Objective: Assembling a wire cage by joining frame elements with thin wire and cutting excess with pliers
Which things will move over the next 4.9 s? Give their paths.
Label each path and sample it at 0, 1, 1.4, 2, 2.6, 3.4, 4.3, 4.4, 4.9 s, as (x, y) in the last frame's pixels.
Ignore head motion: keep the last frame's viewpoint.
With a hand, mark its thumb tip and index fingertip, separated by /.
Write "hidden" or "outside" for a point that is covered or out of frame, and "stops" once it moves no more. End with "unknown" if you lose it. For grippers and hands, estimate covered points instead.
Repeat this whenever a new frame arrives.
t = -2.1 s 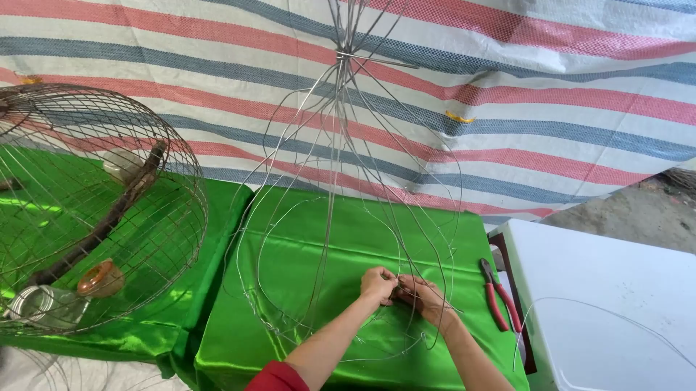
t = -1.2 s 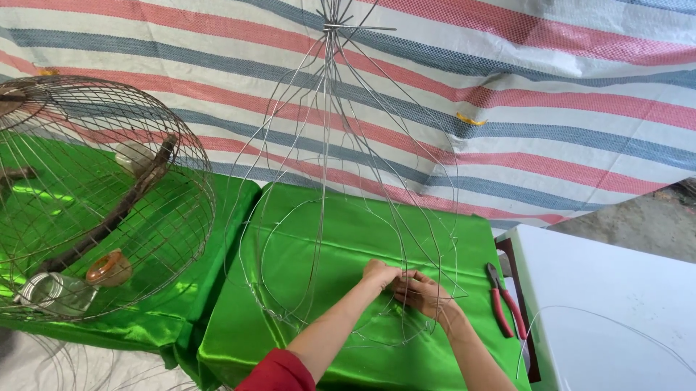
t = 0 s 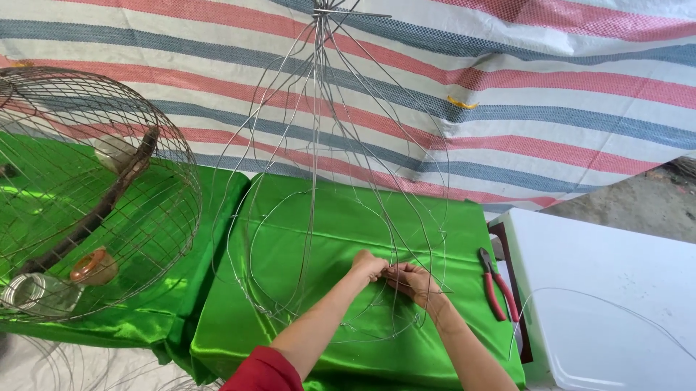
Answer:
silver wire cage frame: (329, 193) (330, 194) (333, 196) (334, 197) (337, 197) (325, 186) (310, 181) (313, 182) (319, 183)
left hand: (388, 268)/(382, 271) (390, 266)/(381, 271) (390, 268)/(382, 272) (391, 268)/(383, 272) (392, 267)/(384, 272) (390, 260)/(383, 265) (376, 257)/(377, 260) (378, 258)/(376, 259) (385, 264)/(384, 263)

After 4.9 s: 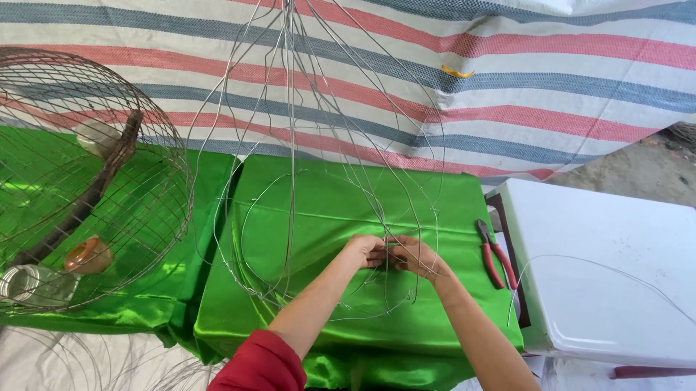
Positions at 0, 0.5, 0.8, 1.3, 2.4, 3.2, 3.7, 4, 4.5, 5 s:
silver wire cage frame: (313, 165) (313, 166) (313, 165) (303, 162) (292, 158) (296, 163) stops
red-handled pliers: (492, 251) (492, 251) (492, 251) (486, 248) (458, 246) (407, 254) (404, 254) (403, 255) (401, 257) (395, 256)
left hand: (384, 244)/(383, 242) (382, 240)/(380, 238) (382, 240)/(380, 237) (375, 239)/(373, 234) stops
right hand: (388, 251)/(384, 241) (390, 260)/(383, 240) (392, 259)/(385, 244) (469, 253)/(480, 246) (452, 258)/(462, 258) (407, 268)/(407, 263) (405, 263)/(406, 264) (399, 263)/(404, 262) (396, 270)/(398, 265) (391, 274)/(392, 265)

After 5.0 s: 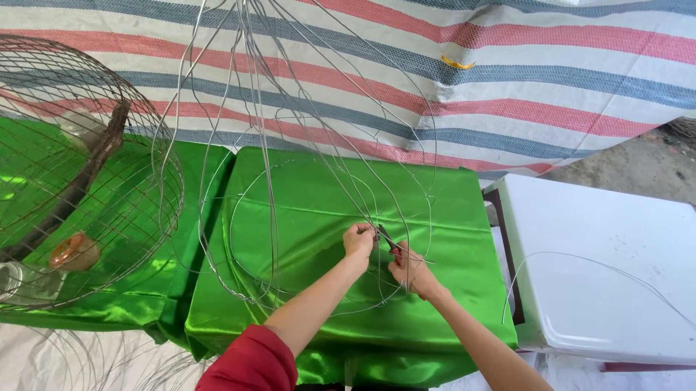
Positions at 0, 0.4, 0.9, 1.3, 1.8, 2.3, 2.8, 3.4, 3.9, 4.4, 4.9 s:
silver wire cage frame: (296, 155) (300, 159) (300, 159) (297, 157) (298, 156) (297, 155) (301, 156) (284, 156) (269, 156) (276, 153) (288, 154)
red-handled pliers: (396, 251) (396, 252) (395, 253) (393, 256) (393, 256) (408, 260) (431, 252) (437, 262) stops
right hand: (390, 269)/(391, 260) (393, 268)/(393, 261) (391, 266)/(391, 259) (386, 269)/(388, 260) (387, 268)/(389, 260) (400, 267)/(398, 264) (424, 261)/(426, 247) (403, 238)/(400, 233) (376, 228)/(377, 226) (372, 227)/(377, 231) (376, 230)/(375, 233)

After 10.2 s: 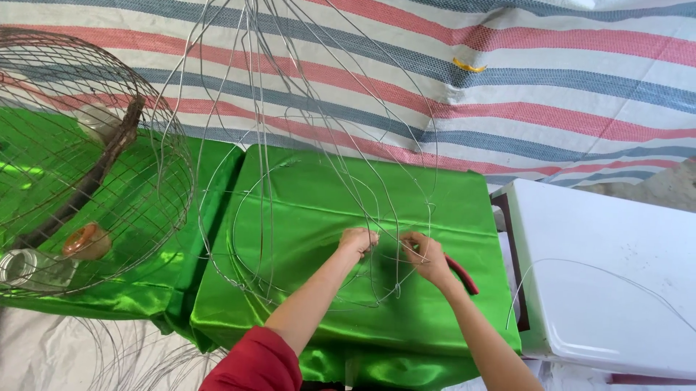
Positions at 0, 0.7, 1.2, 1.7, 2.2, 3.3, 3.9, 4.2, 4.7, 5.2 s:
silver wire cage frame: (295, 152) (295, 154) (264, 147) (247, 143) (252, 144) (280, 145) (302, 151) (305, 150) (308, 151) (300, 151)
red-handled pliers: (446, 264) (440, 259) (405, 256) (403, 252) (399, 252) (397, 252) (396, 256) (398, 253) stops
left hand: (376, 240)/(374, 238) (376, 239)/(375, 237) (382, 230)/(379, 228) (377, 224)/(376, 221) (374, 226)/(375, 220) (378, 231)/(379, 227) (365, 237)/(365, 232) (375, 232)/(370, 238) (381, 229)/(379, 241) (384, 232)/(379, 239)
right hand: (402, 243)/(398, 240) (434, 266)/(449, 259) (401, 264)/(402, 256) (396, 262)/(402, 259) (394, 258)/(399, 257) (396, 256)/(397, 261) (396, 261)/(401, 264) (399, 260)/(402, 263) (398, 259)/(402, 264) (400, 262)/(403, 258)

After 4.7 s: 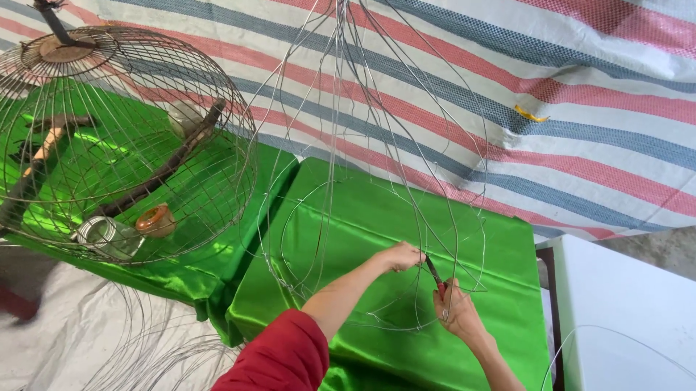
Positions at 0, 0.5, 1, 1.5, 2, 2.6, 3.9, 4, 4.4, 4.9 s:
silver wire cage frame: (364, 172) (354, 170) (351, 168) (357, 172) (362, 172) (360, 171) (331, 166) stops
red-handled pliers: (442, 287) (441, 284) (447, 286) (445, 286) (446, 287) (442, 284) (488, 305) stops
right hand: (436, 293)/(439, 300) (438, 297)/(440, 293) (439, 300)/(441, 292) (441, 297)/(441, 293) (439, 299)/(441, 294) (435, 294)/(437, 293) (424, 256)/(418, 255) (426, 252)/(422, 252) (430, 252)/(420, 259) (491, 226)/(465, 224)

